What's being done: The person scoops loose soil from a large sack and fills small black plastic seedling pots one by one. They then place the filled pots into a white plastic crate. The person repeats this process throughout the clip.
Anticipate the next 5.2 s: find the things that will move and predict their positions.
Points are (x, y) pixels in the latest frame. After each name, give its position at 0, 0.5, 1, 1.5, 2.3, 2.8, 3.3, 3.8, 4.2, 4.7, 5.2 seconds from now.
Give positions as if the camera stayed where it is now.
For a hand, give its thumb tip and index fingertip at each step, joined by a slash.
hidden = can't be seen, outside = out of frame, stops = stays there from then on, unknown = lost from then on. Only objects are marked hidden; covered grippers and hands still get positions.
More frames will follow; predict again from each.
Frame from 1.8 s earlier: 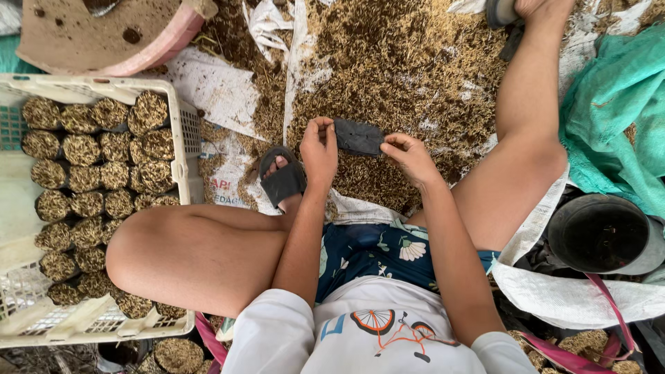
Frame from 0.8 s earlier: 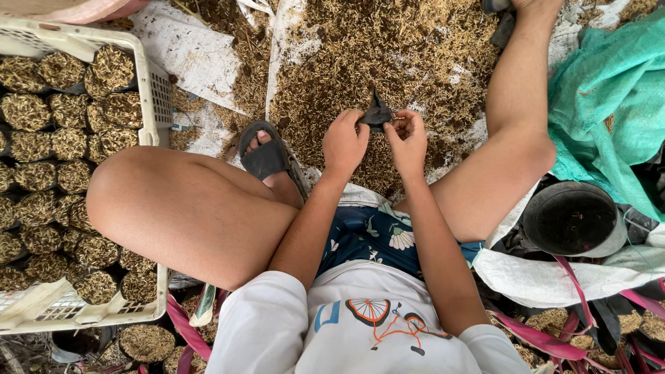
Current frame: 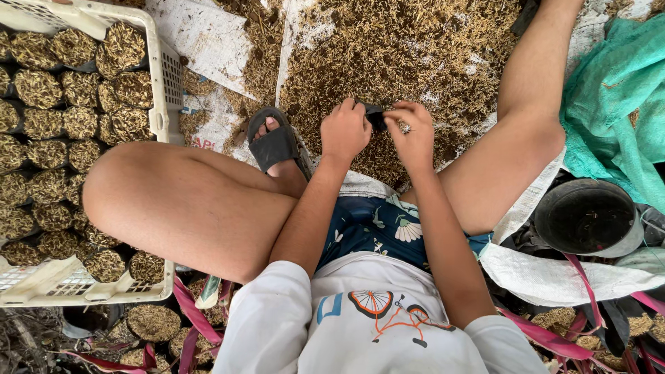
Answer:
small black plastic seedling bag: (374, 115) (367, 123) (358, 122) (303, 97) (301, 91) (303, 91) (309, 91) (306, 92) (338, 99) (366, 103) (355, 99)
left hand: (362, 120)/(357, 118) (357, 132)/(352, 124) (358, 131)/(347, 120) (295, 101)/(290, 84) (295, 100)/(284, 82) (296, 100)/(286, 81) (301, 98)/(290, 79) (295, 96)/(299, 80) (333, 102)/(333, 93) (358, 111)/(360, 93) (338, 116)/(343, 94)
right hand: (388, 123)/(387, 115) (366, 130)/(369, 126) (358, 130)/(361, 112) (321, 145)/(310, 136) (371, 80)/(374, 58) (382, 66)/(386, 64) (371, 76)/(367, 78) (332, 95)/(332, 62) (375, 75)/(378, 75) (372, 88)/(365, 93) (381, 89)/(376, 81)

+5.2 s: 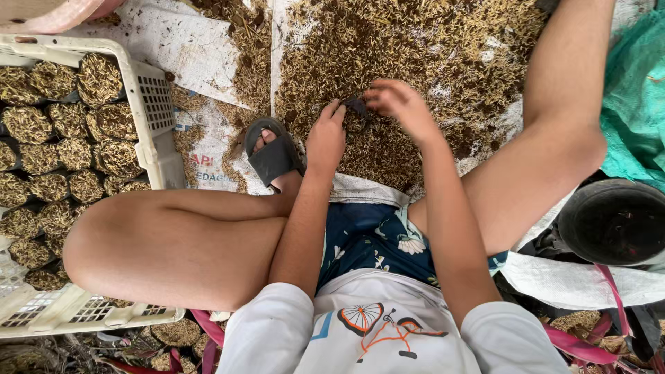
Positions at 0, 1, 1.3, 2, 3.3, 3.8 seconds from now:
small black plastic seedling bag: (354, 109) (350, 106) (363, 105) (365, 108) (372, 116) (362, 116)
left hand: (338, 128)/(342, 105) (340, 115)/(339, 86) (353, 121)/(354, 92) (349, 119)/(350, 92) (191, 240)/(204, 236) (273, 247)/(277, 236)
right hand: (382, 98)/(378, 86) (352, 127)/(353, 119) (400, 78)/(393, 89) (381, 71)/(366, 86) (371, 131)/(378, 109) (375, 121)/(378, 105)

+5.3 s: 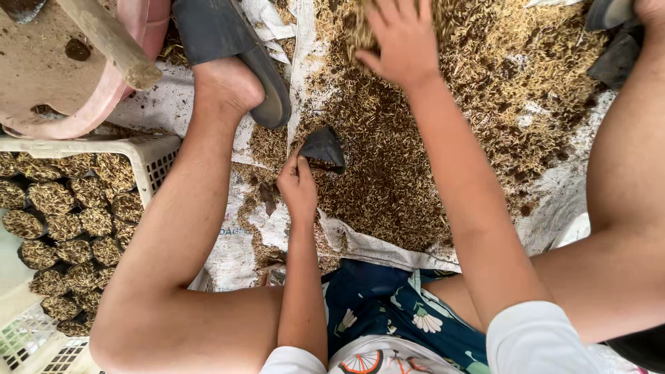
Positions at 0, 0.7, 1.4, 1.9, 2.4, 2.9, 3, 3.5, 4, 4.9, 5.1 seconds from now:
small black plastic seedling bag: (323, 150) (317, 152) (314, 157) (331, 166) (351, 181) (363, 181) (367, 181) (377, 177) (381, 187) (376, 200) (377, 200)
left hand: (302, 157)/(303, 140) (298, 158)/(300, 144) (292, 157)/(294, 144) (309, 164)/(314, 155) (332, 176)/(336, 172) (367, 186)/(349, 171) (368, 191)/(354, 181) (367, 182)/(362, 170) (370, 185)/(368, 173) (362, 204)/(355, 209) (360, 204)/(353, 210)

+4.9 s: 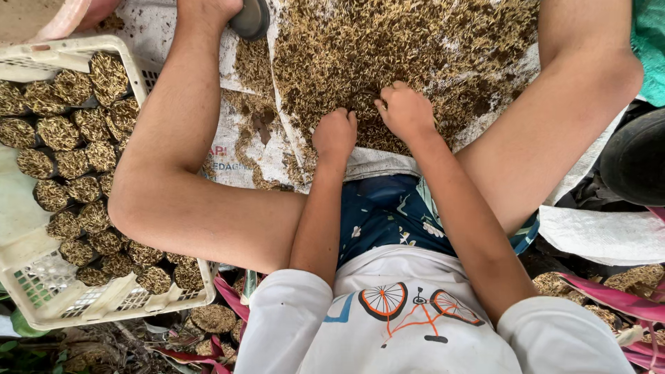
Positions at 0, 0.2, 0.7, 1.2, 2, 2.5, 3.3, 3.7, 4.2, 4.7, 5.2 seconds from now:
small black plastic seedling bag: (364, 107) (365, 108) (368, 101) (330, 87) (344, 106) (293, 88) (365, 101) (356, 102) (362, 94) stops
left hand: (351, 114)/(347, 125) (350, 116)/(345, 126) (352, 108)/(353, 94) (309, 87)/(311, 73) (321, 104)/(326, 102) (268, 95)/(273, 84) (347, 93)/(346, 89) (349, 100)/(346, 105) (351, 86)/(348, 80) stops
right hand: (378, 104)/(386, 104) (381, 99)/(390, 98) (409, 81)/(409, 78) (407, 89)/(414, 90) (400, 78)/(398, 87) (355, 84)/(330, 70) (389, 66)/(385, 77) (370, 70)/(369, 67) (363, 84)/(368, 73) (367, 117)/(369, 82) (366, 124)/(359, 104)

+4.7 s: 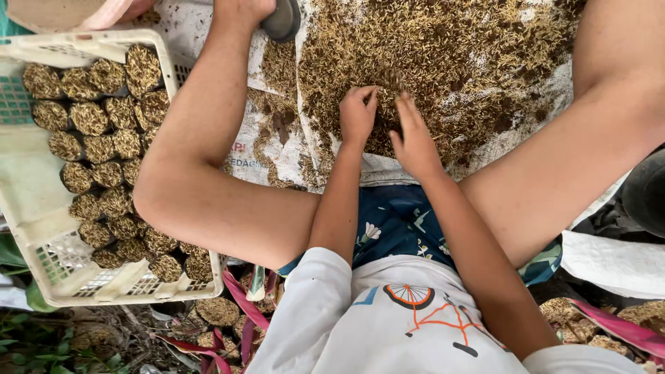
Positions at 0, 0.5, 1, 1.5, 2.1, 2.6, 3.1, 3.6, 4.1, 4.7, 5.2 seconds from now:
left hand: (375, 92)/(375, 86) (377, 94)/(376, 91) (379, 113)/(372, 126) (378, 122)/(377, 131) (382, 98)/(371, 84) (373, 105)/(364, 110) (376, 105)/(371, 109) (386, 92)/(386, 80) (389, 86)/(390, 77) (387, 94)/(381, 77) (386, 89)/(393, 84)
right hand: (393, 127)/(398, 94) (389, 135)/(384, 114) (408, 105)/(403, 95) (386, 122)/(382, 118) (419, 103)/(412, 77) (396, 119)/(385, 97) (392, 134)/(387, 117) (398, 129)/(391, 104) (396, 121)/(392, 101) (408, 129)/(405, 101) (397, 122)/(388, 101)

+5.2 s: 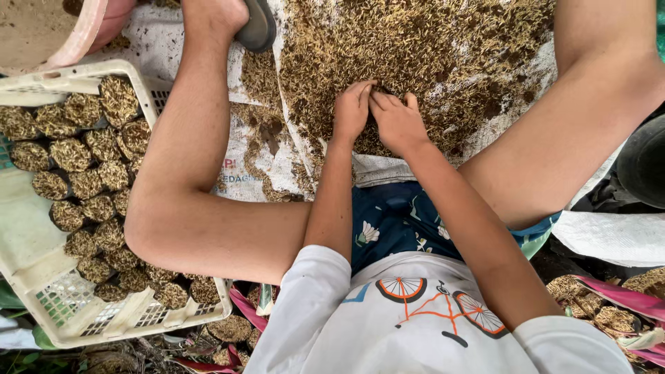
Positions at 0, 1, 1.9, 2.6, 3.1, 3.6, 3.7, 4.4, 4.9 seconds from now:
left hand: (370, 84)/(376, 77) (373, 84)/(368, 68) (369, 83)/(367, 71) (384, 100)/(376, 81) (371, 88)/(376, 79) (336, 66)/(315, 51) (335, 68)/(303, 55) (357, 31)/(365, 29) (354, 79)/(369, 75)
right hand: (384, 116)/(373, 96) (390, 120)/(382, 88) (398, 117)/(380, 92) (394, 96)/(400, 100) (377, 124)/(373, 98) (392, 61)/(389, 41) (394, 47)/(396, 16) (389, 18)/(381, 16) (402, 54)/(386, 61)

